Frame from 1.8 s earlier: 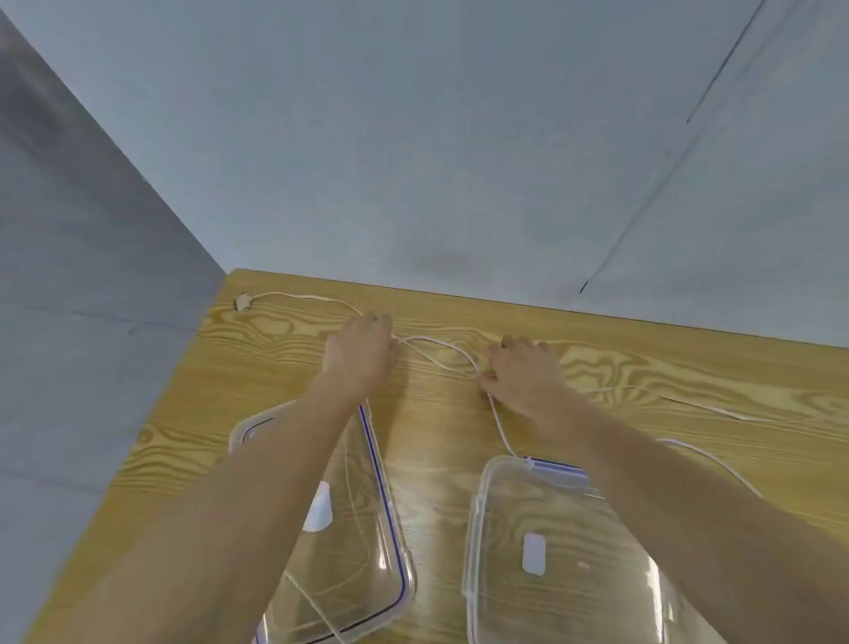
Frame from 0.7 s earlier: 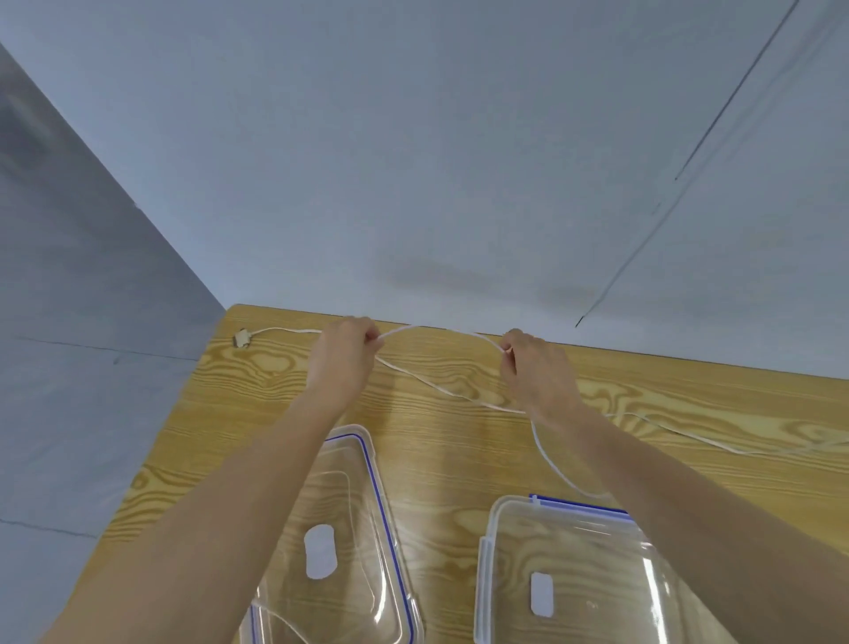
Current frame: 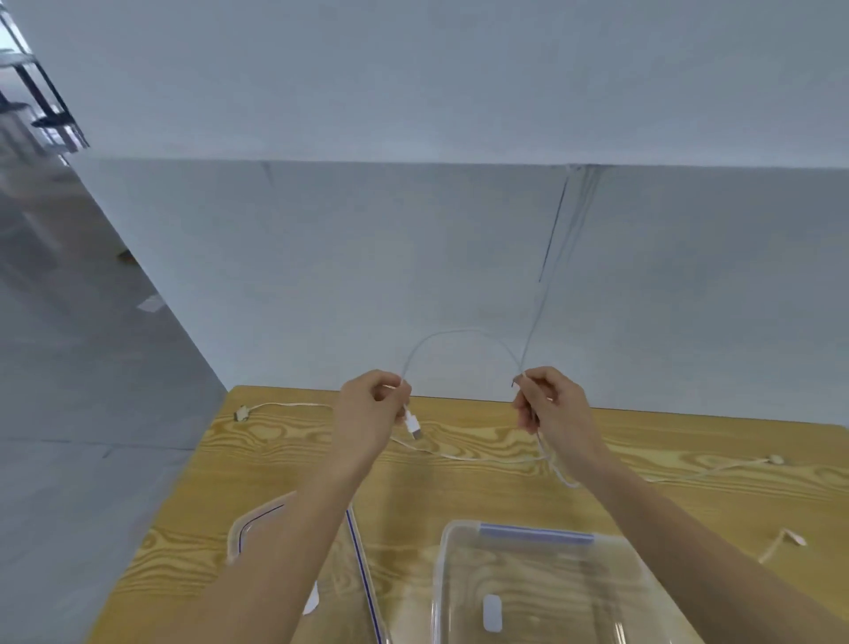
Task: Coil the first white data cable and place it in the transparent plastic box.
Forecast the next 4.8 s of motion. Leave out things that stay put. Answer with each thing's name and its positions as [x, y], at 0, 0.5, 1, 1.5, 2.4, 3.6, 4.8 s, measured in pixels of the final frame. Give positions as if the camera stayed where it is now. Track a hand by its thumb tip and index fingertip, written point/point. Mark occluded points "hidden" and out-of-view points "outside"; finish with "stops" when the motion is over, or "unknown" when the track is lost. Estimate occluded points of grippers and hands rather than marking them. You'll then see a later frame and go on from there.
white USB data cable: [524, 385] [570, 378] [632, 408] [756, 405] [774, 439] [820, 473] outside
left hand: [404, 386]/[407, 391] [538, 410]/[528, 414] [662, 414]/[658, 423] [783, 534]/[811, 589] [671, 385]/[723, 398] [793, 420]/[781, 460] [692, 429]/[728, 443]
right hand: [520, 380]/[514, 388] [577, 399]/[556, 389] [683, 414]/[646, 410] outside/[831, 362] outside outside outside

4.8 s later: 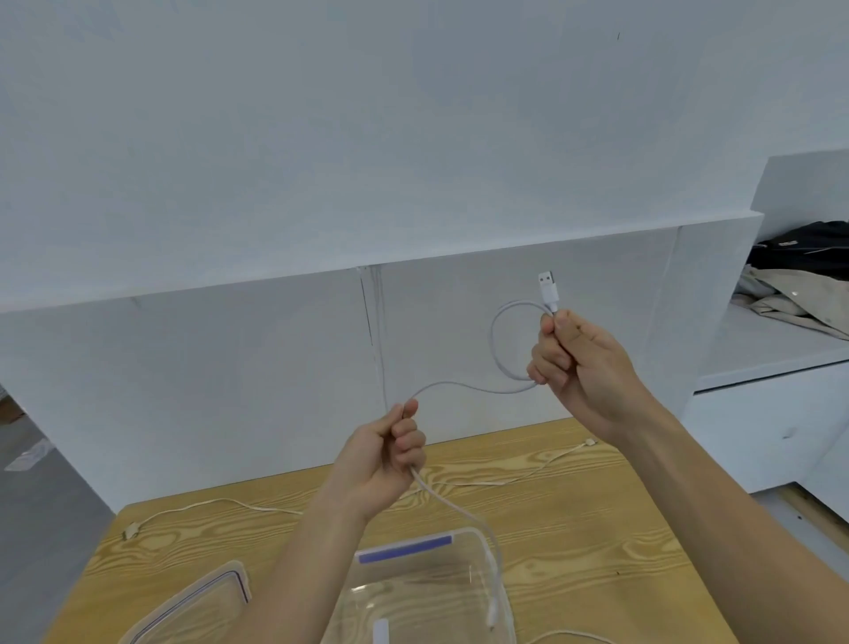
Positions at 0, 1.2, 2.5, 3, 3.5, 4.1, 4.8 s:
white USB data cable: [511, 369] [434, 380] [469, 372] [433, 384] [399, 401] [406, 408] [402, 409]
left hand: [407, 407]/[417, 408] [449, 377]/[457, 377] [369, 456]/[390, 454] [293, 414]/[317, 435] [371, 404]/[390, 410] [417, 407]/[417, 392] [290, 352]/[312, 343]
right hand: [555, 314]/[544, 333] [458, 374]/[432, 384] [505, 332]/[494, 355] [473, 337]/[466, 360] [430, 347]/[422, 377] [436, 365]/[423, 388] [437, 373]/[432, 397]

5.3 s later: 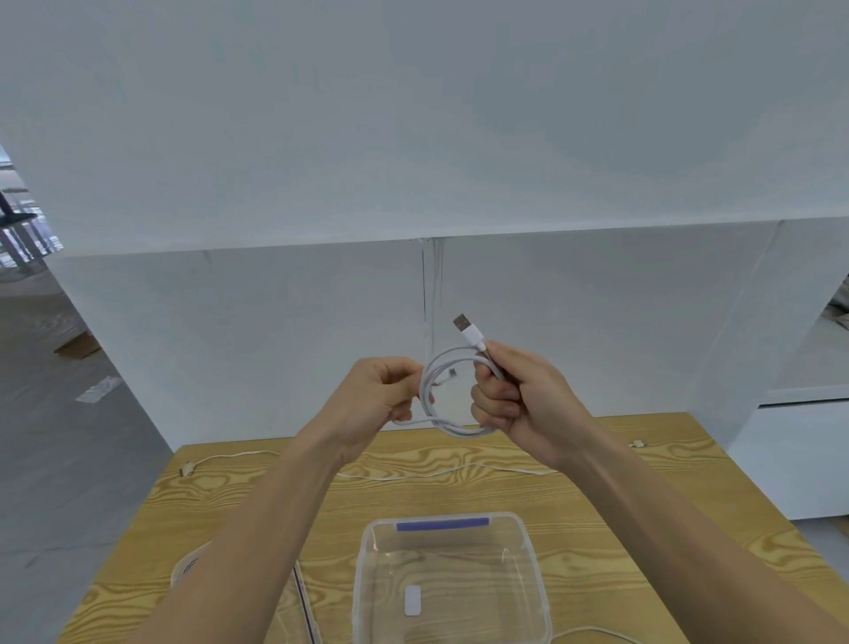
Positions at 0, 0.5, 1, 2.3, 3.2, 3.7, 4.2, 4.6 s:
white USB data cable: [455, 390] [445, 403] [454, 423] [447, 482] [424, 589] [405, 623] [405, 625] [409, 613]
left hand: [429, 374]/[441, 388] [411, 342]/[458, 390] [470, 392]/[462, 378] [444, 455]/[440, 436] [412, 559]/[414, 566] [386, 572]/[388, 581] [385, 576]/[388, 583] [380, 581]/[381, 581]
right hand: [486, 345]/[491, 377] [472, 354]/[463, 381] [468, 376]/[454, 406] [443, 448]/[433, 463] [443, 576]/[442, 579] [418, 599]/[413, 604] [426, 593]/[424, 604] [423, 602]/[428, 595]

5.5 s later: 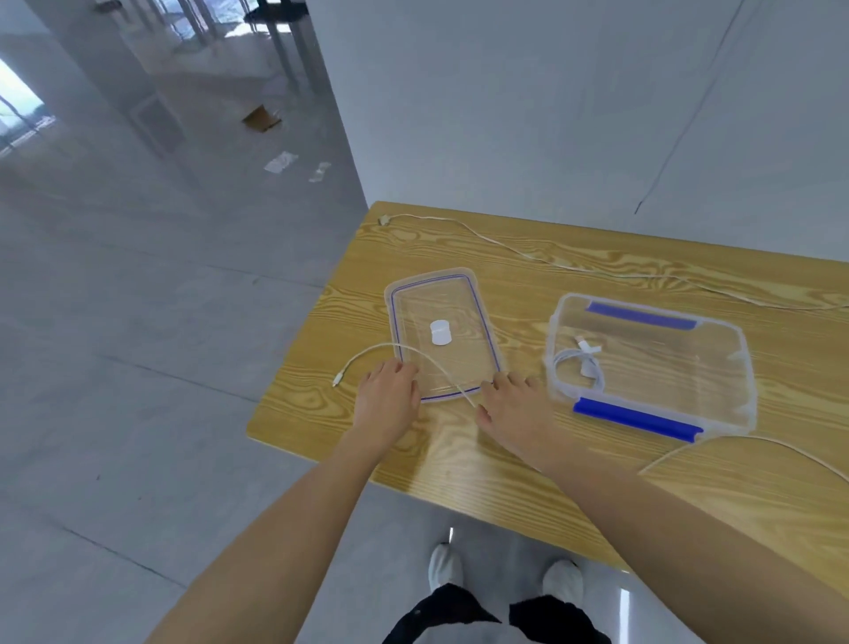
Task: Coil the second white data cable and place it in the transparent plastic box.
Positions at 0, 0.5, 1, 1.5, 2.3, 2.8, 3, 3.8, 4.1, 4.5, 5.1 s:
off-white USB data cable: [639, 473] [575, 476] [586, 455] [555, 385] [766, 214] [820, 192] [820, 200] [839, 219] [805, 207] [745, 185] [737, 167]
left hand: [410, 381]/[414, 368] [361, 372]/[362, 358] [387, 384]/[377, 381] [408, 334]/[413, 338] [687, 195]/[698, 197] [799, 201]/[815, 186] [804, 216]/[831, 213] [697, 295]/[666, 331] [637, 236]/[623, 240] [688, 138]/[722, 120] [804, 161]/[811, 153]
right hand: [494, 426]/[505, 415] [478, 409]/[474, 396] [482, 377]/[483, 393] [535, 327]/[525, 333] [794, 222]/[758, 199] outside outside outside outside outside/[812, 171] [798, 156]/[726, 158]

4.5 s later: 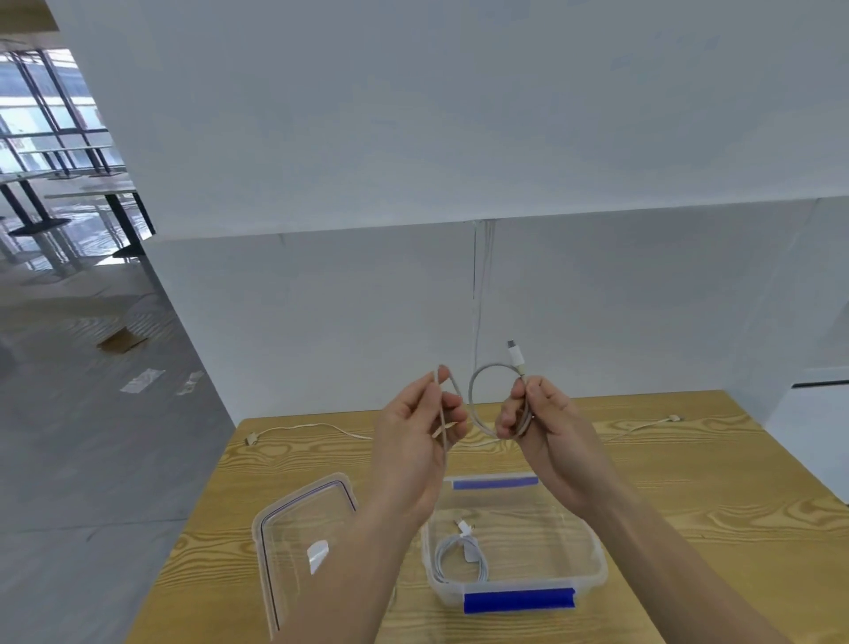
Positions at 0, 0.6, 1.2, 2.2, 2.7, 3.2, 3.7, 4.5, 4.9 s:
off-white USB data cable: [487, 405] [479, 393] [482, 403] [504, 397] [486, 388] [481, 393] [490, 396] [513, 396] [491, 415]
left hand: [437, 387]/[454, 372] [503, 394]/[506, 388] [503, 416]/[470, 397] [392, 412]/[411, 403] [484, 395]/[503, 380] [503, 405]/[513, 397] [508, 422]/[516, 406] [376, 478]/[381, 488] [341, 414]/[343, 412]
right hand: [529, 382]/[512, 397] [502, 388]/[468, 392] [518, 384]/[501, 393] [546, 364]/[527, 379] [516, 379]/[498, 395] [509, 379]/[488, 388] [518, 372]/[505, 393] [550, 353]/[545, 380] [521, 368]/[520, 395]

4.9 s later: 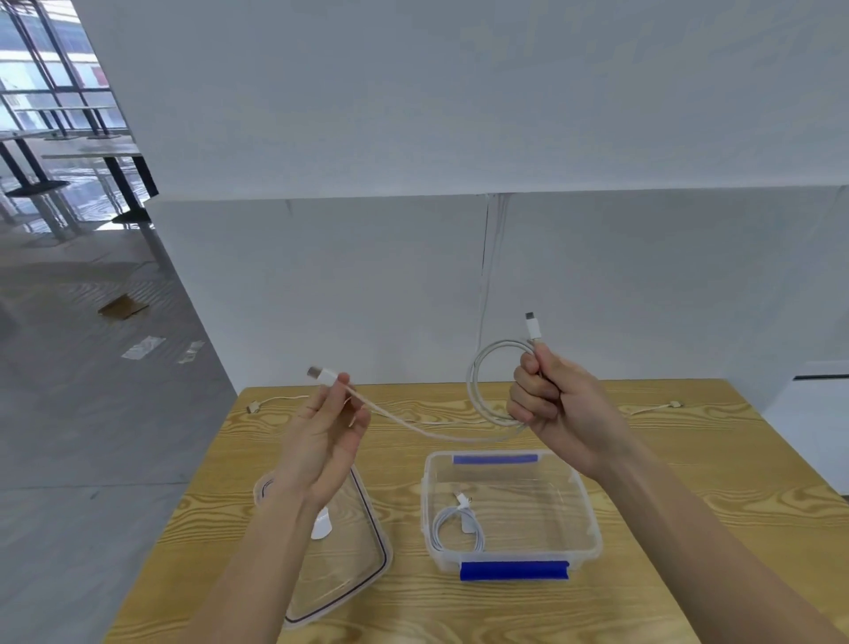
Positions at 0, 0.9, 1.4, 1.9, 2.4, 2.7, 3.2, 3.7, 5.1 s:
off-white USB data cable: [500, 389] [489, 404] [488, 396] [484, 390] [474, 402] [469, 402] [463, 422] [450, 433] [503, 466]
left hand: [349, 382]/[349, 380] [466, 402]/[494, 397] [475, 402]/[485, 382] [354, 302]/[375, 301] [417, 369]/[421, 365] [459, 392]/[471, 392] [472, 398]/[485, 376] [460, 348]/[468, 349] [495, 441]/[492, 430]
right hand: [533, 343]/[532, 370] [515, 353]/[517, 382] [511, 348]/[505, 372] [511, 358]/[507, 382] [492, 350]/[497, 385] [485, 346]/[489, 375] [473, 360]/[479, 387] [446, 386]/[451, 421] [519, 432]/[507, 432]

